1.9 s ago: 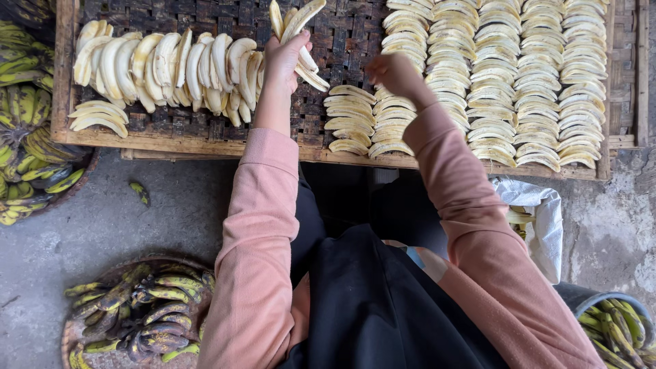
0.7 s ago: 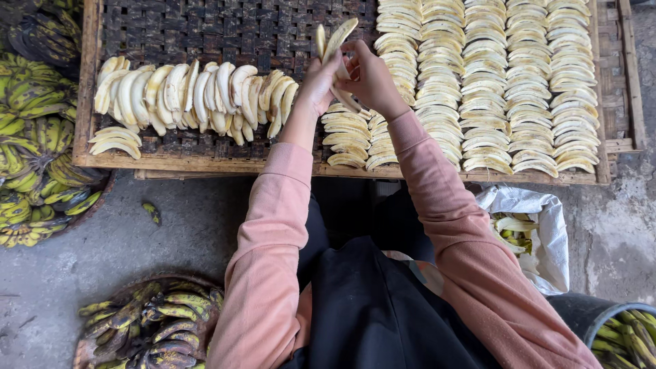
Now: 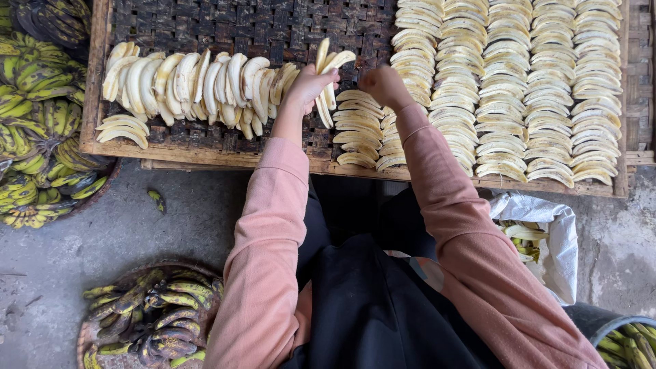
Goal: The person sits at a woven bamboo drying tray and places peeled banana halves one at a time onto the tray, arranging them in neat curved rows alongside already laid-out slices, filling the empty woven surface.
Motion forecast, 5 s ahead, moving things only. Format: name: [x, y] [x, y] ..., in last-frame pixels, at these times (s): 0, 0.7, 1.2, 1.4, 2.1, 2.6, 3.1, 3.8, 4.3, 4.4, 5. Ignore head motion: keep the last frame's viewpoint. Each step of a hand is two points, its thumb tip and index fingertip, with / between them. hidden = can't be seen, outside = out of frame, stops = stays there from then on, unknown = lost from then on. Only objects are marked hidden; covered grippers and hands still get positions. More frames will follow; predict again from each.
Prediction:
handful of peeled banana halves: [328, 74] [308, 70] [311, 40] [294, 32] [313, 47] [322, 53] [356, 54] [368, 64] stops
peeled banana half: hidden hidden [330, 72] [338, 76] [359, 79] [359, 79] hidden hidden hidden hidden hidden
peeled banana half: hidden hidden hidden hidden [332, 54] [360, 61] [366, 71] hidden hidden hidden hidden
handful of peeled banana halves: hidden hidden hidden hidden hidden [289, 99] [289, 99] [289, 109] [292, 113] [290, 101] [306, 59]
left hand: [345, 63]/[343, 63] [327, 47]/[326, 46] [326, 15]/[321, 1] [297, 8]/outside [331, 28]/[329, 15] [333, 52]/[324, 41] [340, 31]/[321, 15] [205, 27]/[192, 7] [210, 32]/[201, 16] [229, 50]/[212, 35] [305, 45]/[311, 45]
right hand: [347, 80]/[346, 72] [359, 76]/[352, 72] [321, 88]/[315, 75] [322, 87]/[321, 80] [339, 60]/[341, 39] [360, 49]/[355, 43] [354, 35]/[353, 27] [291, 113]/[268, 76] [304, 120]/[291, 103] [302, 115]/[289, 97] [338, 28]/[335, 30]

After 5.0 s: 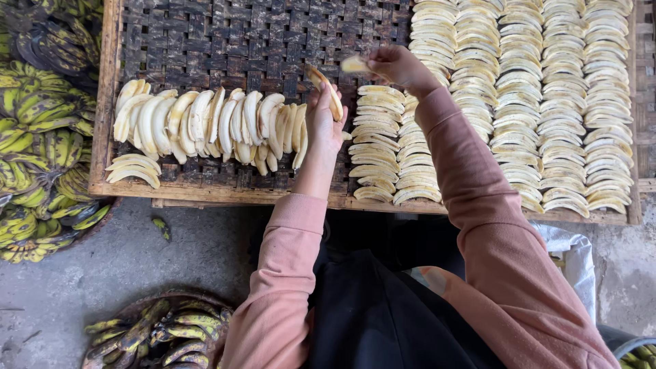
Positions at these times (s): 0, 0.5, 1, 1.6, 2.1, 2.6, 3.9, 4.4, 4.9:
handful of peeled banana halves: [327, 90] [333, 84] [332, 99] [352, 78] [369, 62] [382, 62] hidden hidden hidden
peeled banana half: [358, 65] [374, 84] [378, 87] [378, 87] [378, 87] hidden hidden hidden hidden
peeled banana half: hidden hidden [347, 63] [381, 74] [384, 74] hidden hidden hidden hidden
peeled banana half: [301, 146] [301, 146] [301, 146] [301, 146] [301, 146] [328, 117] [389, 49] stops
handful of peeled banana halves: hidden hidden hidden hidden hidden [300, 130] [305, 145] [318, 126] [328, 86]
left hand: [323, 74]/[328, 74] [332, 75]/[338, 78] [335, 78]/[333, 77] [348, 83]/[341, 63] [344, 143]/[333, 107] [327, 128]/[328, 111] [233, 59]/[222, 45] [268, 62]/[260, 48] [331, 74]/[335, 77]
right hand: [355, 60]/[351, 61] [370, 76]/[372, 73] [354, 70]/[346, 65] [370, 60]/[374, 56] [364, 44]/[363, 38] [349, 91]/[349, 80] [289, 158]/[312, 116] [320, 132]/[321, 116] [332, 101]/[338, 87]

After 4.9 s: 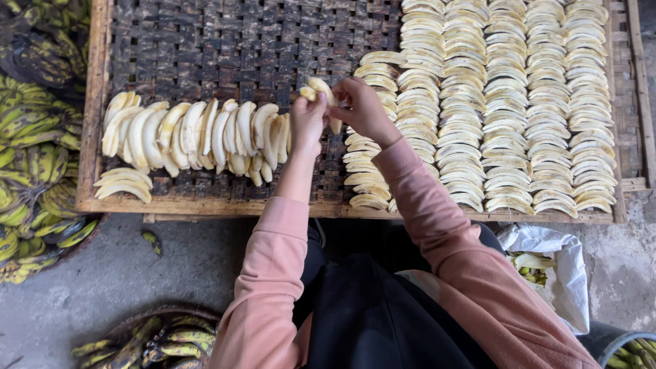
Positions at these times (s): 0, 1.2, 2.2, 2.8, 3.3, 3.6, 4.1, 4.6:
handful of peeled banana halves: [320, 94] [304, 91] [304, 87] [312, 97] [304, 86] [348, 37] [378, 41] [378, 41]
handful of peeled banana halves: hidden hidden hidden [295, 138] [295, 138] [295, 138] [295, 138] [301, 153]
left hand: [323, 82]/[327, 85] [286, 83]/[293, 77] [290, 88]/[292, 76] [247, 87]/[232, 75] [253, 90]/[245, 75] [239, 92]/[233, 79] [213, 97]/[205, 86] [223, 94]/[215, 84]
right hand: [325, 109]/[330, 96] [383, 57]/[391, 47] [328, 68]/[310, 55] [301, 103]/[307, 77] [309, 96]/[299, 58] [337, 23]/[332, 16] [300, 126]/[289, 100] [307, 156]/[307, 137]

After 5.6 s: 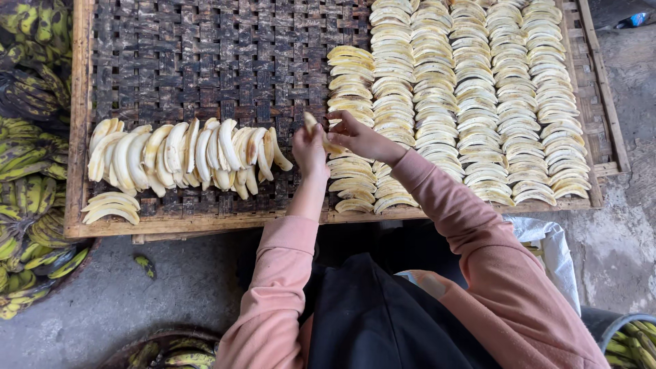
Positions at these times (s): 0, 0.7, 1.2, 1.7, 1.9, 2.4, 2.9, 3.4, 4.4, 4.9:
handful of peeled banana halves: [320, 135] [314, 136] [306, 127] [309, 126] [310, 129] [336, 35] [345, 35] stops
peeled banana half: hidden [331, 61] [339, 45] [342, 46] [343, 46] [343, 46] hidden hidden hidden hidden
handful of peeled banana halves: hidden hidden hidden hidden hidden hidden [272, 157] [272, 147] [299, 112] [276, 116]
peeled banana half: hidden hidden hidden hidden hidden hidden hidden hidden [319, 81] [339, 18]
left hand: [316, 115]/[316, 113] [299, 121]/[299, 113] [299, 124]/[294, 112] [301, 124]/[295, 112] [306, 124]/[292, 116] [251, 112]/[237, 107] [180, 132]/[167, 127] [188, 128]/[177, 123] [308, 101]/[309, 97] [283, 110]/[284, 109]
right hand: [328, 139]/[323, 119] [323, 67]/[313, 64] [323, 45]/[320, 38] [310, 51]/[309, 46] [298, 97]/[288, 100] [333, 12]/[331, 6] [268, 147]/[278, 131] [267, 164]/[269, 117] [316, 93]/[313, 89] [321, 7]/[315, 0]

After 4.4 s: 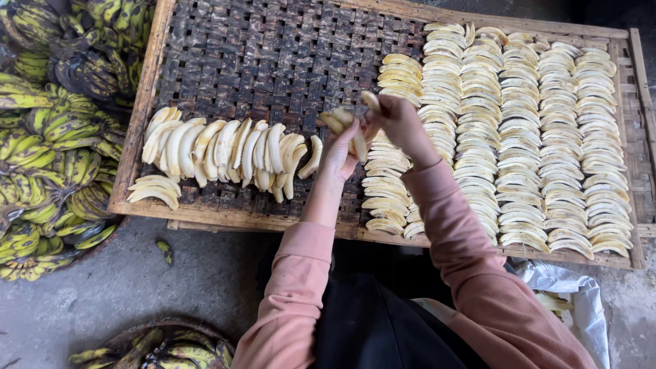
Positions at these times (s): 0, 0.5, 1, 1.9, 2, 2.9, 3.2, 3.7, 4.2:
handful of peeled banana halves: [344, 127] [322, 128] [326, 132] [326, 135] [330, 136] [322, 130] [325, 131] [333, 127] [326, 138]
peeled banana half: [371, 101] [400, 45] [398, 60] hidden hidden hidden hidden hidden hidden
left hand: [356, 118]/[357, 114] [330, 123]/[331, 123] [337, 128]/[337, 129] [350, 134]/[336, 120] [346, 134]/[339, 123] [324, 129]/[329, 119] [327, 130]/[332, 120] [340, 132]/[340, 121] [330, 133]/[333, 131]
right hand: [366, 112]/[364, 108] [383, 33]/[379, 26] [384, 46]/[384, 38] [386, 38]/[387, 34] [394, 33]/[391, 32] [405, 19]/[399, 16] [370, 41]/[374, 31] [355, 59]/[346, 61] [361, 74]/[358, 71]

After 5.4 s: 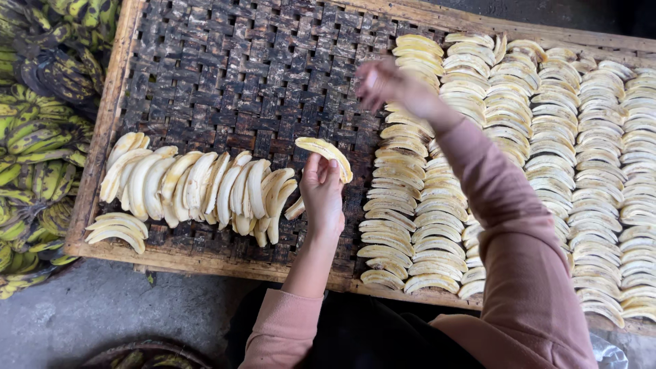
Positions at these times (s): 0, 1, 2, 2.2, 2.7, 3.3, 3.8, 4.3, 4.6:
handful of peeled banana halves: [327, 153] [425, 29] stops
peeled banana half: [296, 208] [296, 208] [344, 156] [358, 163] [376, 169] [370, 168] [370, 162] [395, 167] [387, 161]
left hand: [335, 160]/[328, 143] [240, 156]/[219, 142] [334, 146]/[342, 141] [342, 147]/[349, 134] [367, 153]/[370, 129] [347, 144]/[356, 126] [361, 155]/[359, 128] [382, 159]/[383, 133] [386, 159]/[383, 146]

